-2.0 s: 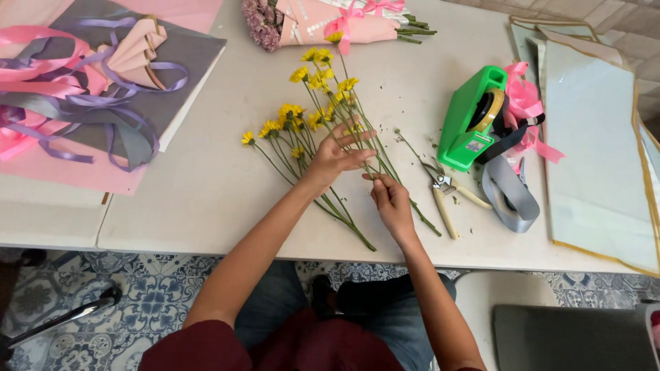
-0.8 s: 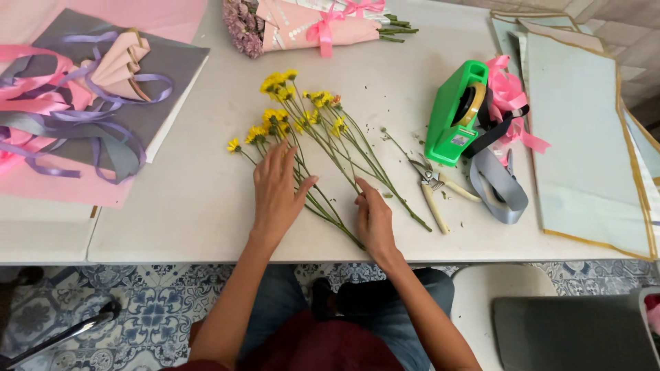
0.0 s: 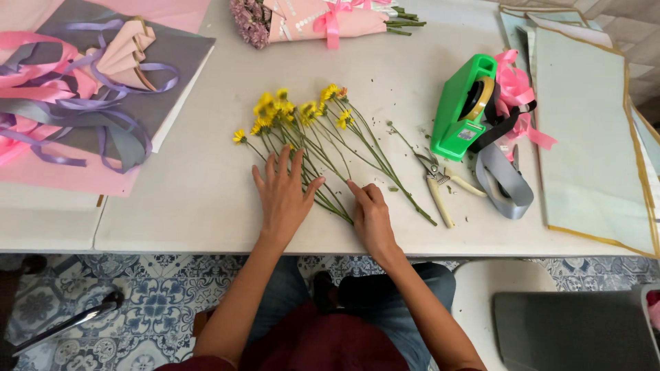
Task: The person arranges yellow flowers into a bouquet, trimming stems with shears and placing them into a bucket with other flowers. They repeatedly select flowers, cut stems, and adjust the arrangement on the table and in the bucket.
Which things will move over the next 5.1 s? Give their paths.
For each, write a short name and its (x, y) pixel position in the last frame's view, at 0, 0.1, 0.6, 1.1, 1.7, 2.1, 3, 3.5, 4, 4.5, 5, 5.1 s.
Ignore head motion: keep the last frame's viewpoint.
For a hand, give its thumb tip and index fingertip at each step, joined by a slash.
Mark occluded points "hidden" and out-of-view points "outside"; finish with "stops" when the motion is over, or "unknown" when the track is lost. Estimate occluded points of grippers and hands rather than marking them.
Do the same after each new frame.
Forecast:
yellow flower sprig with thin stem: (315, 149) (317, 150) (323, 154) (323, 149) (353, 127) (371, 122) (345, 151) stops
yellow flower sprig with wide branches: (301, 173) (301, 173) (301, 173) (301, 173) (301, 173) (301, 173) (301, 173) (305, 168) (317, 151) (317, 149) stops
left hand: (325, 176)/(301, 151) (330, 177)/(303, 150) (347, 185)/(332, 171) (302, 132)/(304, 134) (298, 109)/(312, 116) (290, 108)/(306, 118) (280, 129)/(276, 138) (270, 121)/(278, 118) (276, 116)/(282, 118) (278, 116)/(289, 117) (290, 123)/(289, 114) (290, 123)/(289, 114)
right hand: (361, 203)/(349, 183) (360, 204)/(349, 185) (380, 181)/(380, 173) (329, 163)/(337, 149) (374, 148)/(368, 145) (373, 151)/(367, 147) (366, 156)/(370, 141) (326, 170)/(324, 161) (336, 164)/(330, 157) (338, 162)/(338, 153) (341, 164)/(337, 161) (340, 165)/(336, 163)

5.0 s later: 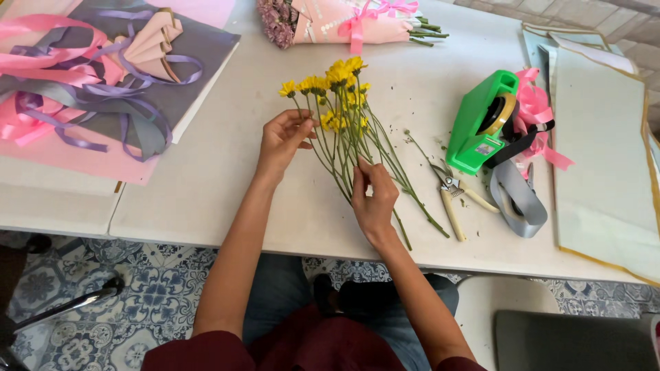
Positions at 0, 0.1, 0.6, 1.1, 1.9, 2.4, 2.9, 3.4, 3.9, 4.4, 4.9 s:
yellow flower sprig with wide branches: (340, 146) (340, 147) (342, 150) (337, 165) (330, 173) (330, 173) (330, 173) hidden hidden hidden hidden
left hand: (312, 123)/(312, 114) (312, 123)/(312, 114) (309, 122)/(314, 112) (311, 143)/(305, 133) (364, 142)/(369, 154) (555, 239)/(557, 235) outside outside outside outside outside
right hand: (360, 167)/(357, 164) (359, 168)/(356, 166) (360, 164)/(361, 156) (348, 171)/(351, 163) (385, 161)/(384, 160) (548, 236)/(540, 233) outside outside outside outside outside

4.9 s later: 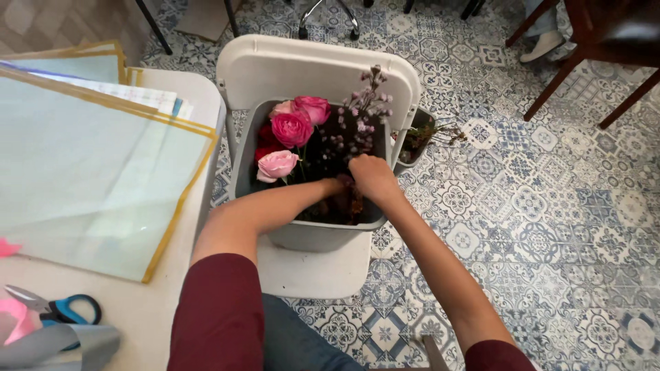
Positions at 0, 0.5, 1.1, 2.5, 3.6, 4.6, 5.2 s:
bunch of orange, purple and yellow flowers: (349, 198) (352, 197) (347, 203) (343, 204) (335, 177) (299, 184) (314, 173)
left hand: (345, 209)/(336, 186) (354, 207)/(344, 174) (349, 209)/(345, 186) (343, 214)/(348, 204) (338, 174)/(344, 152) (336, 144)/(319, 118) (347, 148)/(329, 126)
right hand: (360, 170)/(363, 176) (359, 173)/(359, 183) (356, 173)/(357, 184) (348, 166)/(348, 174) (368, 154)/(353, 153) (301, 181)/(310, 141) (310, 154)/(326, 131)

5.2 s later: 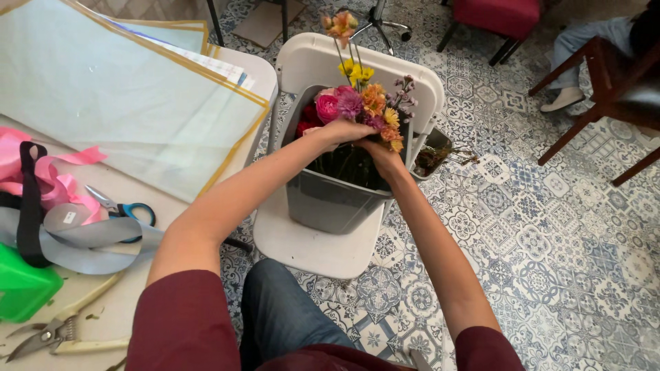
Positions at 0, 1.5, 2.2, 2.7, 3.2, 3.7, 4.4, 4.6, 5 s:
bunch of orange, purple and yellow flowers: (366, 113) (386, 108) (380, 108) (376, 107) (374, 114) (375, 111) (377, 113) (373, 114) (386, 108)
left hand: (379, 133)/(366, 117) (348, 102)/(362, 94) (342, 81)/(347, 74) (340, 80)/(343, 72) (332, 61)/(362, 98) (349, 75)/(345, 66) (342, 76)/(384, 70) (340, 81)/(340, 69) (331, 83)/(374, 79)
right hand: (346, 135)/(362, 121) (352, 125)/(362, 112) (361, 130)/(369, 117) (348, 131)/(360, 119) (345, 132)/(365, 116) (350, 130)/(365, 113) (347, 130)/(371, 118) (357, 133)/(375, 116) (360, 125)/(387, 110)

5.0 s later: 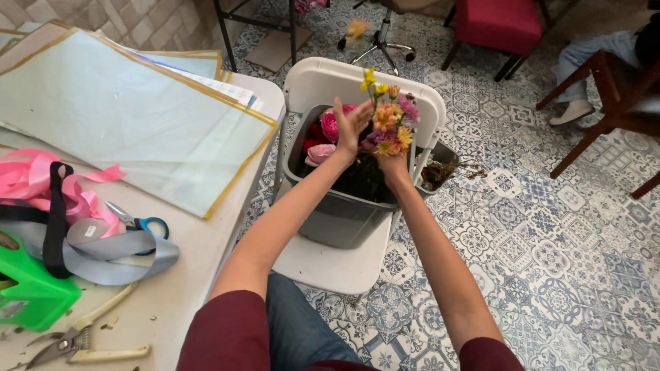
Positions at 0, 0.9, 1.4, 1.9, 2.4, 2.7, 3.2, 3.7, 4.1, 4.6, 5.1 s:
bunch of orange, purple and yellow flowers: (389, 126) (390, 116) (389, 119) (392, 117) (386, 121) (385, 122) (389, 121) (396, 113) (392, 115) (386, 120) (384, 120)
left hand: (334, 103)/(376, 99) (360, 120)/(379, 118) (354, 120)/(375, 121) (348, 117)/(377, 125) (364, 75)/(373, 66) (359, 67)/(367, 63) (352, 125)/(366, 116) (365, 153)/(369, 144) (363, 152)/(362, 147) (362, 165)/(361, 160) (344, 99)/(363, 103)
right hand: (363, 142)/(389, 127) (367, 135)/(373, 134) (365, 131)/(372, 130) (360, 133)/(367, 132) (361, 138)/(366, 131) (361, 137)/(363, 131) (360, 132)/(370, 129) (370, 125)/(373, 120) (362, 129)/(369, 117) (359, 132)/(364, 126) (356, 128)/(366, 129)

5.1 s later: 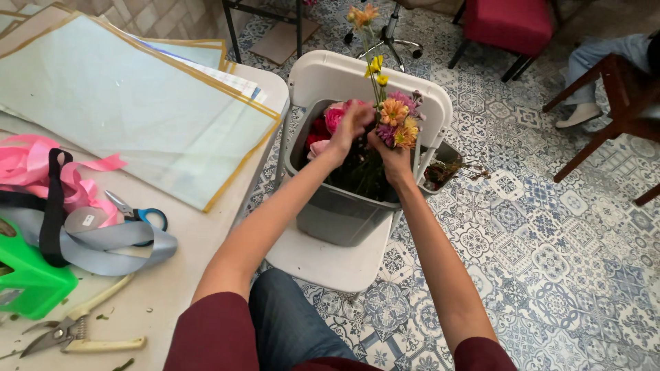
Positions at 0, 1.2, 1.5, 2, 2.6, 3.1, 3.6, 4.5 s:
bunch of orange, purple and yellow flowers: (395, 122) (351, 128) (260, 162) (25, 370) outside outside outside outside
left hand: (356, 99)/(374, 103) (279, 125)/(315, 115) (144, 187)/(186, 141) outside outside outside outside outside
right hand: (367, 129)/(377, 130) (340, 138)/(347, 127) (259, 171)/(261, 158) (56, 369)/(3, 366) outside outside outside outside

